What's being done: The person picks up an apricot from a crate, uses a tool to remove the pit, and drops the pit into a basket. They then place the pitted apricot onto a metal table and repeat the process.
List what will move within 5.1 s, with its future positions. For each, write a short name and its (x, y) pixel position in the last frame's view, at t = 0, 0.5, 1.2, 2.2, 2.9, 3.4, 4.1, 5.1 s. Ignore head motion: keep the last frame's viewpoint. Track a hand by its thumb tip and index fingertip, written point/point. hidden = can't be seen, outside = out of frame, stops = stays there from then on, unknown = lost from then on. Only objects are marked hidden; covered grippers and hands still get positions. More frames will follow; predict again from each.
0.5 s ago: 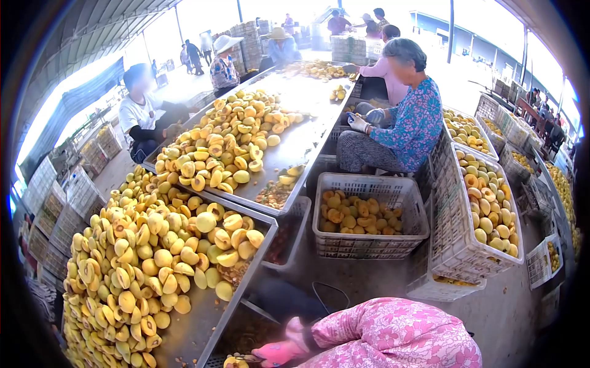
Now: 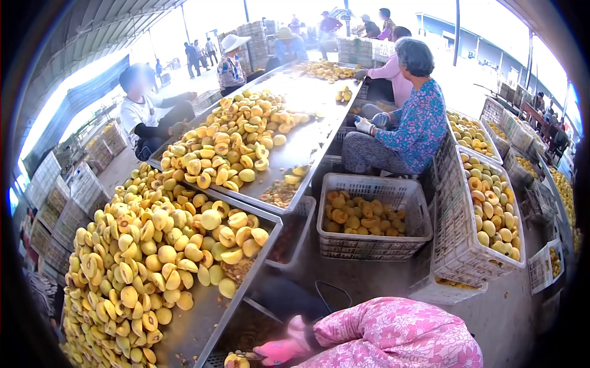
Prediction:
wooden-handled pitting tool: (249, 355) (248, 355) (246, 358) (243, 356) (240, 363) (242, 359) (243, 358) outside
right hand: (264, 364)/(261, 359) (257, 363)/(258, 363) (258, 366)/(258, 361) (254, 365)/(256, 360) outside/(250, 366) outside/(252, 363) (251, 362)/(257, 362) outside

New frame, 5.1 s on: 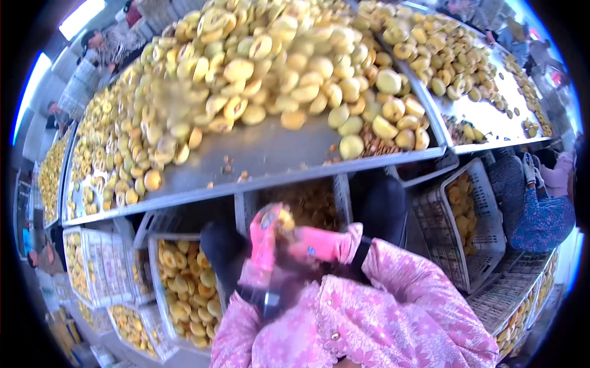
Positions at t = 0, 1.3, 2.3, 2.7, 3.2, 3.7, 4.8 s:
wooden-handled pitting tool: (288, 235) (323, 215) (315, 199) (317, 204) (312, 209) (303, 214) (287, 248)
yellow apricot half: (293, 119) (293, 119) (293, 189) (298, 194) (303, 198) (298, 207) (166, 256)
left hand: (278, 212)/(279, 205) (294, 123)/(286, 105) (276, 174)/(289, 169) (286, 186)/(292, 175) (290, 184)/(293, 179) (295, 189)/(295, 189) (156, 241)/(148, 235)
right hand: (291, 250)/(296, 253) (325, 230)/(328, 225) (316, 219)/(321, 213) (314, 223)/(321, 217) (311, 228)/(313, 216) (316, 227)/(320, 228) (297, 257)/(298, 251)

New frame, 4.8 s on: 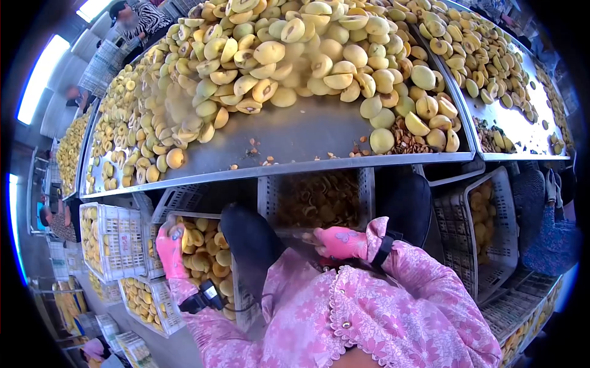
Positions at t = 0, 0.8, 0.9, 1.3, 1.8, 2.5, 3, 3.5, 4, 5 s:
wooden-handled pitting tool: (307, 237) (317, 204) (315, 198) (314, 195) (317, 204) (308, 208) (303, 205) (303, 209) (303, 207) (295, 205)
yellow apricot half: hidden (244, 111) (249, 135) (287, 181) (299, 196) (297, 203) (293, 202) (292, 206) (291, 202) (285, 203)
left hand: (175, 221)/(167, 215) (241, 110)/(240, 102) (242, 134)/(250, 124) (274, 173)/(285, 163) (286, 185)/(293, 174) (291, 191)/(293, 184) (287, 193)/(287, 186) (284, 197)/(284, 189) (286, 194)/(282, 187) (279, 196)/(276, 190)
right hand: (316, 248)/(318, 241) (317, 220)/(319, 211) (316, 215)/(316, 205) (313, 214)/(320, 204) (317, 221)/(323, 211) (314, 220)/(319, 222) (310, 211)/(312, 220) (310, 215)/(314, 220) (306, 211)/(303, 215) (304, 208)/(301, 215)

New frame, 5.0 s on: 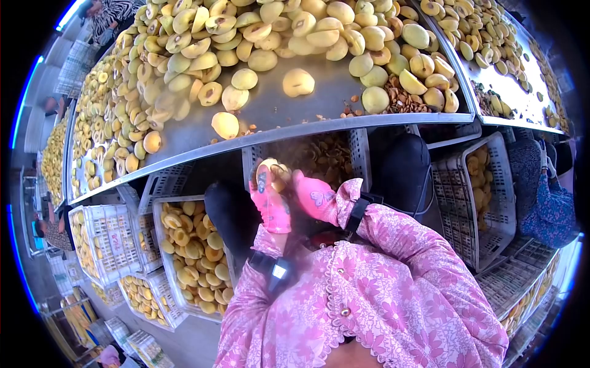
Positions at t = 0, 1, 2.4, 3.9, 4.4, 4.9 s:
wooden-handled pitting tool: (285, 176) (278, 181) (286, 184) (290, 195) (281, 195) (281, 194)
yellow apricot half: (273, 175) (266, 178) (273, 179) (282, 182) (276, 179) (281, 176)
left hand: (265, 167)/(262, 161) (258, 171)/(258, 165) (267, 169)/(270, 163) (281, 172)/(281, 167) (274, 169)/(272, 163) (269, 166)/(273, 158)
right hand: (294, 178)/(292, 186) (286, 181)/(286, 189) (291, 199)/(288, 190) (294, 210)/(298, 212) (283, 209)/(288, 211) (283, 209)/(286, 211)

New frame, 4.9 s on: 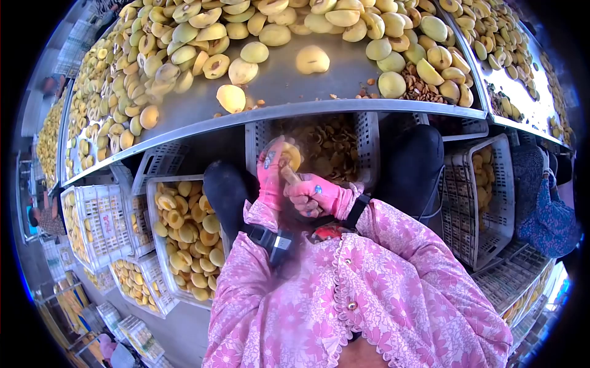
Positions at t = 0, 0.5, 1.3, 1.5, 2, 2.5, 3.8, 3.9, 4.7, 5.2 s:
wooden-handled pitting tool: (289, 175) (305, 165) (332, 156) (318, 153) (324, 145) (326, 181) (310, 192) (310, 197) (292, 198) (285, 202)
yellow apricot half: (289, 156) (257, 169) hidden hidden hidden hidden hidden hidden hidden hidden
yellow apricot half: (231, 98) (231, 98) (233, 86) (249, 115) (297, 166) (289, 168) (296, 177) (297, 175) hidden hidden
left hand: (276, 145)/(280, 137) (243, 161)/(248, 152) (241, 84)/(232, 75) (251, 112)/(246, 99) (287, 159)/(295, 148) (277, 162)/(284, 146) (296, 160)/(294, 157) (293, 159)/(295, 154) (170, 269)/(164, 270) (216, 243)/(206, 235)
right hand: (291, 191)/(294, 194) (304, 186)/(308, 184) (329, 179)/(328, 171) (319, 180)/(316, 165) (320, 171)/(323, 151) (324, 211)/(324, 195) (313, 209)/(319, 208) (313, 217)/(318, 219) (297, 219)/(301, 214) (289, 219)/(294, 216)

